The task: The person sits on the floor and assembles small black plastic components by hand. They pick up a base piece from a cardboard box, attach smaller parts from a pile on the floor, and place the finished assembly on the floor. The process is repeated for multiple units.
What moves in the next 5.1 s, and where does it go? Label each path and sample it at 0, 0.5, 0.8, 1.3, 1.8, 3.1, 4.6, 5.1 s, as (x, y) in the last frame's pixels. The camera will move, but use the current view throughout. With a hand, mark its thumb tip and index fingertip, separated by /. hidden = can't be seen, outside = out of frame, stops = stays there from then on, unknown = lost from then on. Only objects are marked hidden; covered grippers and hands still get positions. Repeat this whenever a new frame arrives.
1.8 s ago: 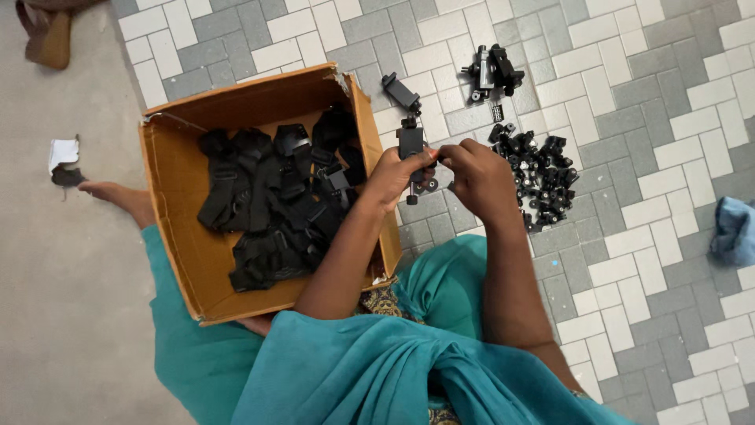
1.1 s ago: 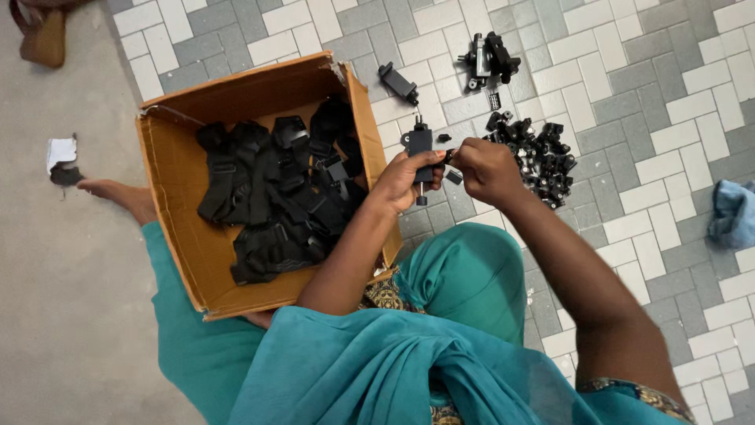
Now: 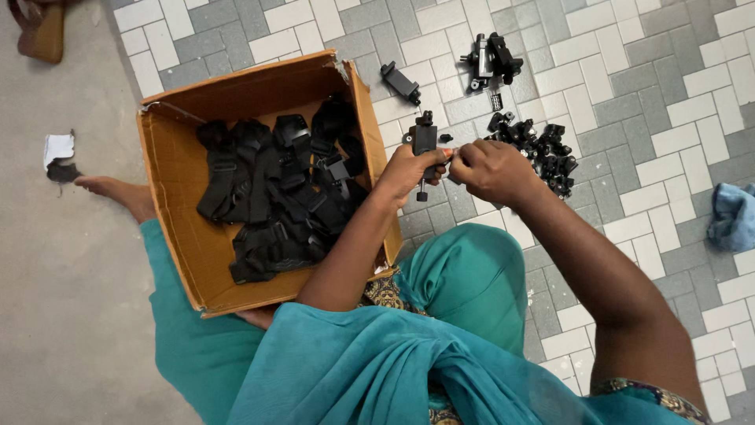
small black screw mount adapter: (451, 157) (448, 161) (452, 159) (457, 147) (446, 149) (454, 134) (450, 144) (444, 143)
left hand: (447, 150)/(449, 158) (446, 156)/(449, 164) (447, 153)/(448, 160) (450, 149)/(454, 154) (445, 152)/(448, 154) (447, 144)/(451, 137) (408, 127)/(434, 115) (415, 129)/(432, 110)
right hand: (465, 166)/(457, 157) (468, 175)/(450, 166) (475, 164)/(460, 160) (463, 146)/(474, 150) (470, 168)/(448, 150) (472, 132)/(471, 132) (454, 156)/(460, 147) (443, 154)/(449, 147)

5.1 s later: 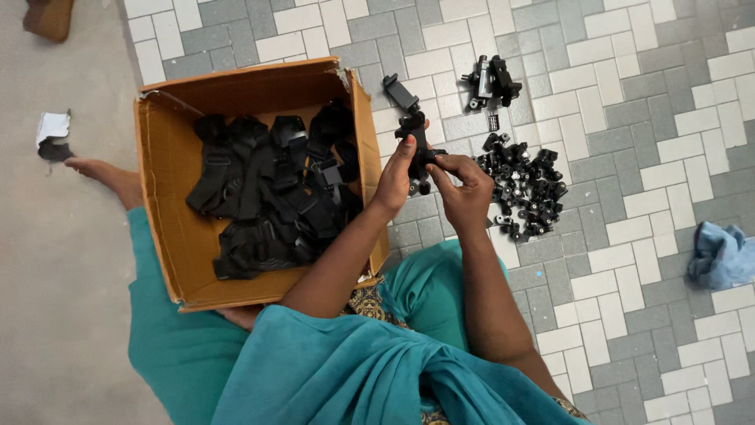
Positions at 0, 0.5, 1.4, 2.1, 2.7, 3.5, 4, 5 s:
small black screw mount adapter: (433, 156) (429, 160) (436, 163) (427, 171) (430, 173) (425, 173) stops
left hand: (405, 140)/(424, 123) (414, 150)/(426, 143) (419, 150)/(429, 156) (406, 147)/(427, 141) (412, 149)/(434, 144) (408, 150)/(431, 146) (402, 145)/(430, 146) (409, 147)/(433, 146)
right hand: (431, 167)/(438, 161) (434, 170)/(440, 163) (442, 158)/(439, 174) (444, 161)/(447, 155) (444, 158)/(450, 167) (428, 170)/(431, 174) (417, 189)/(428, 162) (424, 180)/(427, 166)

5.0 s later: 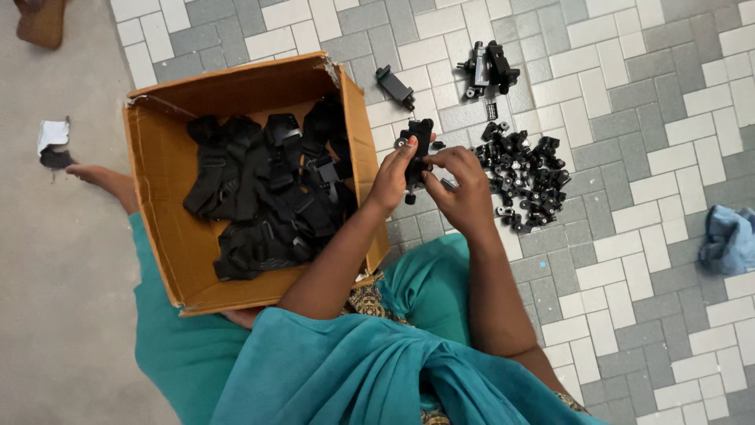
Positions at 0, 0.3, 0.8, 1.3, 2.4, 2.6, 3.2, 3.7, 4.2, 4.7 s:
black plastic phone clamp: (418, 153) (418, 155) (418, 151) (417, 151) (415, 151) (416, 151) (404, 142) (405, 144) (395, 139) (424, 160)
small black screw mount adapter: (425, 164) (425, 169) (423, 167) (422, 166) hidden hidden (408, 158) (408, 155) (411, 144) hidden
left hand: (410, 141)/(435, 138) (410, 145)/(433, 143) (409, 141)/(432, 139) (412, 142)/(425, 149) (411, 141)/(418, 150) (413, 142)/(418, 153) (394, 132)/(417, 129) (393, 132)/(419, 132) (393, 127)/(409, 130) (428, 150)/(431, 129)
right hand: (426, 175)/(429, 161) (428, 164)/(431, 168) (425, 167)/(430, 160) (423, 166)/(431, 168) (428, 161)/(429, 169) (422, 166)/(430, 173) (411, 173)/(426, 149) (402, 164)/(412, 147) (391, 192)/(425, 136) (425, 153)/(431, 150)

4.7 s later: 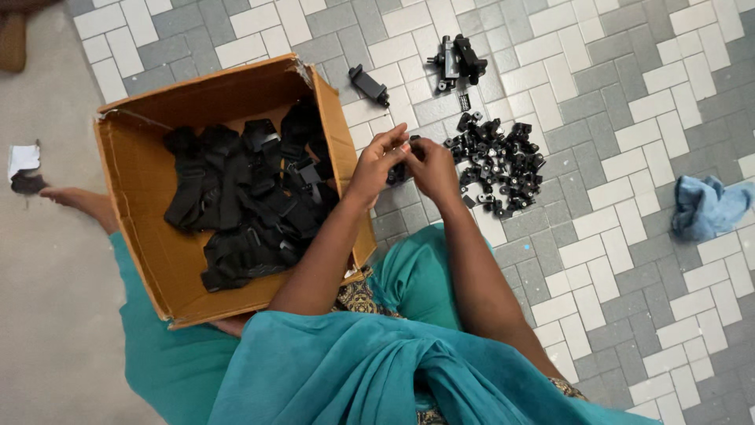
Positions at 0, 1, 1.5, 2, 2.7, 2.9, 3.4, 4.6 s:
black plastic phone clamp: (402, 157) (429, 65) (428, 46) (427, 59) stops
black plastic phone clamp: (368, 86) (368, 86) (368, 86) (368, 86) (396, 76) (403, 88) (412, 148) (411, 149)
left hand: (404, 147)/(406, 126) (401, 137)/(408, 130) (406, 141)/(412, 133) (404, 139)/(407, 132) (386, 129)/(385, 117) (379, 117)/(383, 113) (403, 168)/(378, 127) (416, 159)/(401, 147)
right hand: (402, 151)/(408, 148) (435, 107)/(432, 101) (431, 90)/(431, 76) (438, 79)/(442, 65) (405, 91)/(407, 80) (431, 99)/(416, 91) (428, 158)/(415, 138) (486, 138)/(487, 128)

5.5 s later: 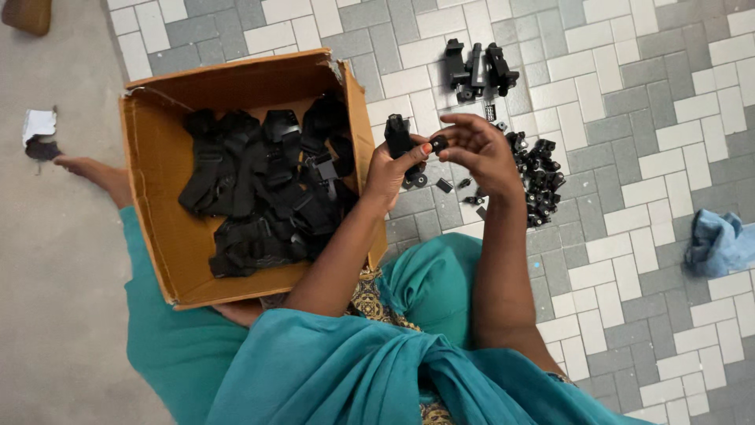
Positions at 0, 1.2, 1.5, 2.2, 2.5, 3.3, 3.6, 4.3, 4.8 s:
black plastic phone clamp: (399, 139) (401, 143) (404, 146) (401, 143) (404, 146) (393, 136) (400, 136) (392, 132) (397, 118)
small black screw mount adapter: (439, 144) (436, 151) (440, 147) (435, 148) (442, 149) (424, 136) (416, 129) (436, 118) (416, 126)
left hand: (429, 148)/(427, 145) (428, 151)/(430, 146) (433, 153)/(433, 142) (430, 149)/(433, 141) (434, 153)/(438, 144) (420, 139)/(416, 129) (382, 132)/(408, 114) (383, 127)/(394, 104) (397, 129)/(410, 118)
right hand: (443, 154)/(444, 122) (441, 147)/(446, 139) (445, 144)/(454, 136) (447, 144)/(448, 144) (443, 151)/(458, 148) (431, 140)/(431, 135) (417, 144)/(421, 127) (442, 125)/(443, 119) (422, 136)/(429, 127)

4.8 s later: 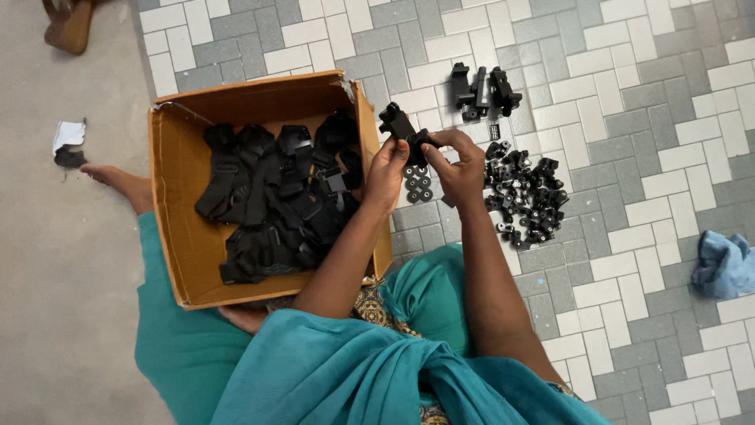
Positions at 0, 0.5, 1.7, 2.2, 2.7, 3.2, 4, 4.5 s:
black plastic phone clamp: (402, 131) (402, 131) (416, 140) (419, 142) (418, 137) stops
small black screw mount adapter: (420, 138) (420, 139) (432, 155) (435, 158) (434, 151) (430, 151) stops
left hand: (401, 141)/(415, 132) (409, 146)/(410, 129) (424, 156)/(422, 142) (421, 154)/(428, 142) (418, 147)/(425, 133) (417, 145)/(424, 141) stops
right hand: (425, 148)/(432, 140) (425, 150)/(430, 142) (437, 147)/(438, 150) (438, 139)/(442, 140) (441, 142)/(447, 137) (436, 159)/(439, 153) (441, 150)/(442, 148) (431, 154)/(437, 148)

